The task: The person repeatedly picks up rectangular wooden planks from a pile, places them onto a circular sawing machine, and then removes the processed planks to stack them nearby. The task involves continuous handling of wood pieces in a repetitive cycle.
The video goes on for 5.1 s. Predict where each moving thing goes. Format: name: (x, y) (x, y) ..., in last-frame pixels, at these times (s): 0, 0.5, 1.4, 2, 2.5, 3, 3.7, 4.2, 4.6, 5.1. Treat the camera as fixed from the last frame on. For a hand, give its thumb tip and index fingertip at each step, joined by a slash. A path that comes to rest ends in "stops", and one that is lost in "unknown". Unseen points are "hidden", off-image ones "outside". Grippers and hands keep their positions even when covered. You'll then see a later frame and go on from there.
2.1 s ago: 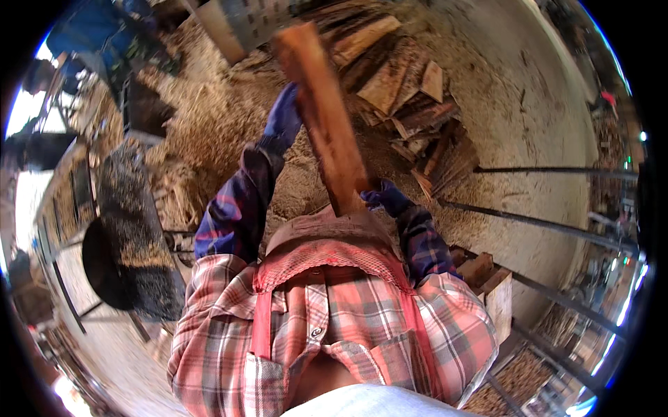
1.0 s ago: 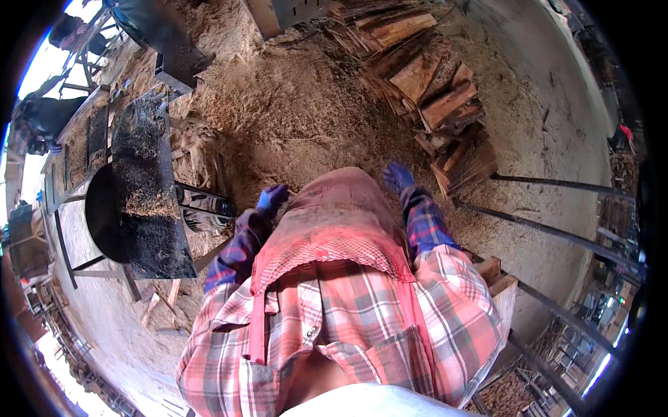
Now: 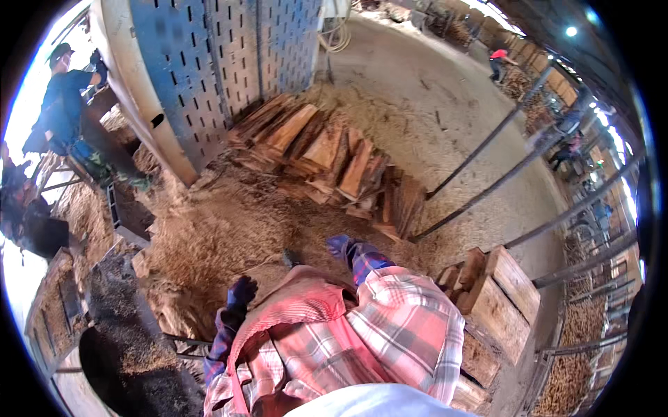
left hand: (228, 288)/(234, 287) (224, 326)/(226, 326) (248, 360)/(246, 358) (233, 342)/(233, 342) (137, 330)/(125, 335) (134, 329)/(122, 334) (123, 331)/(121, 339) (122, 334)/(124, 339) (126, 341)/(127, 346) (126, 338)/(128, 344)
right hand: (306, 244)/(306, 247) (278, 235)/(281, 239) (215, 273)/(219, 277) (212, 251)/(217, 251) (261, 256)/(264, 259) (228, 247)/(232, 250) (184, 159)/(184, 163) (140, 167)/(141, 172) (203, 164)/(206, 163) (184, 153)/(187, 156)

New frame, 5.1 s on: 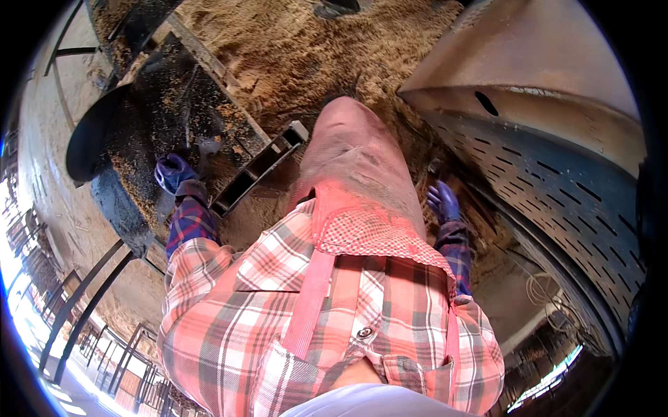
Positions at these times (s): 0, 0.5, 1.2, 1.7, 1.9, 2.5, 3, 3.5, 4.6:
left hand: (172, 155)/(168, 159) (183, 159)/(173, 158) (179, 174)/(171, 173) (341, 152)/(337, 146) (326, 144)/(329, 148) (304, 190)/(304, 192) (301, 243)/(303, 237) (294, 240)/(295, 233) (292, 234)/(292, 232)
right hand: (443, 184)/(438, 184) (421, 181)/(414, 180) (431, 185)/(424, 189) (484, 98)/(475, 97) (465, 96)/(454, 93) (431, 169)/(433, 177) (395, 209)/(393, 213) (388, 204)/(386, 207) (383, 209)/(381, 211)

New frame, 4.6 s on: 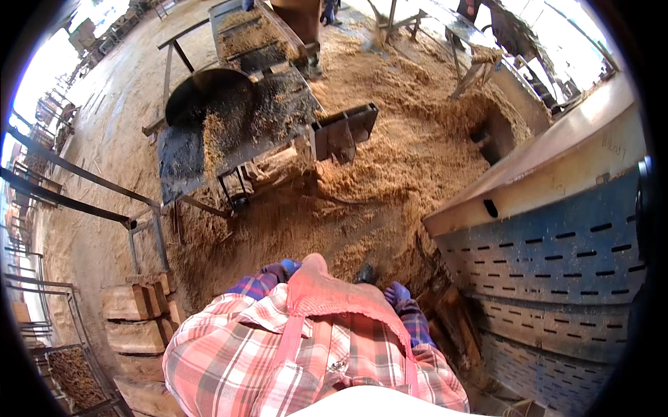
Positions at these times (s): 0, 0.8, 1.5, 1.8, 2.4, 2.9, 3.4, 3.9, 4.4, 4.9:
left hand: (305, 273)/(305, 273) (366, 218)/(366, 220) (451, 155)/(448, 159) (435, 154)/(433, 158) (459, 168)/(453, 172) (456, 160)/(452, 164) (461, 167)/(458, 171) (449, 204)/(445, 207) (447, 176)/(443, 179) (434, 145)/(432, 150)
right hand: (393, 281)/(390, 284) (493, 210)/(493, 208) (529, 121)/(524, 116) (528, 121)/(523, 119) (522, 130)/(514, 128) (525, 115)/(518, 112) (554, 139)/(549, 137) (516, 175)/(514, 167) (524, 125)/(523, 117) (546, 138)/(547, 132)

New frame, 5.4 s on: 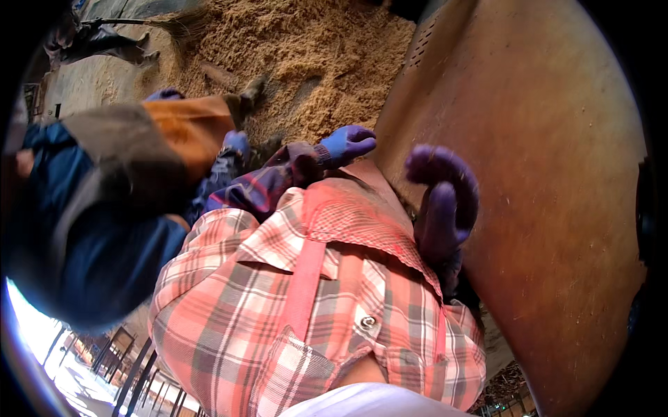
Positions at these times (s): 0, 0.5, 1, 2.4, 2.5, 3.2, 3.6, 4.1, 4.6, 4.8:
left hand: (374, 145)/(375, 141) (357, 129)/(359, 125) (354, 141)/(353, 135) (349, 181)/(347, 180) (349, 180)/(348, 180) (335, 183)/(335, 184) (344, 175)/(342, 174) (331, 162)/(331, 158) (264, 80)/(253, 74) (290, 47)/(285, 58)
right hand: (443, 192)/(434, 162) (454, 216)/(454, 176) (365, 99)/(353, 89) (359, 109)/(350, 106) (355, 109)/(346, 106) (329, 129)/(317, 125) (353, 117)/(343, 113) (348, 111)/(338, 108) (360, 37)/(354, 34) (391, 15)/(389, 15)

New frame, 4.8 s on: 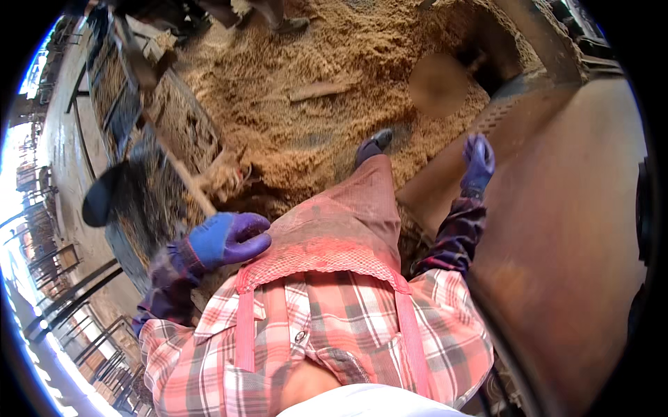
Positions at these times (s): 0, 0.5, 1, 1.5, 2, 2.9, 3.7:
left hand: (272, 237)/(270, 223) (483, 97)/(472, 91) (461, 70)/(452, 73) (489, 45)/(481, 41) (476, 63)/(470, 64) (484, 70)/(475, 66) (463, 51)/(454, 52)
right hand: (478, 142)/(476, 135) (523, 147)/(516, 142) (533, 118)/(527, 112) (571, 149)/(566, 143) (602, 148)/(597, 136) (623, 172)/(619, 161) (625, 166)/(621, 156)

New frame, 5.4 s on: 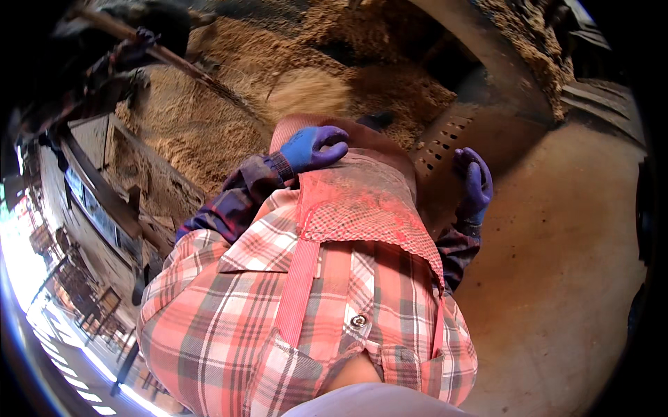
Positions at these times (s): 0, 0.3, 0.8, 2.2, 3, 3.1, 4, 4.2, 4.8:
left hand: (344, 152)/(345, 143) (350, 187)/(349, 180) (358, 186)/(358, 181) (362, 286)/(361, 271) (336, 315)/(338, 299) (317, 315)/(319, 301) (299, 323)/(304, 308) (300, 325)/(306, 311) (307, 325)/(311, 311)
right hand: (476, 168)/(470, 155) (484, 170)/(475, 158) (497, 165)/(493, 161) (412, 233)/(408, 231) (382, 251)/(380, 249) (372, 252)/(369, 254) (358, 291)/(356, 295) (359, 292)/(356, 295) (361, 290)/(358, 289)

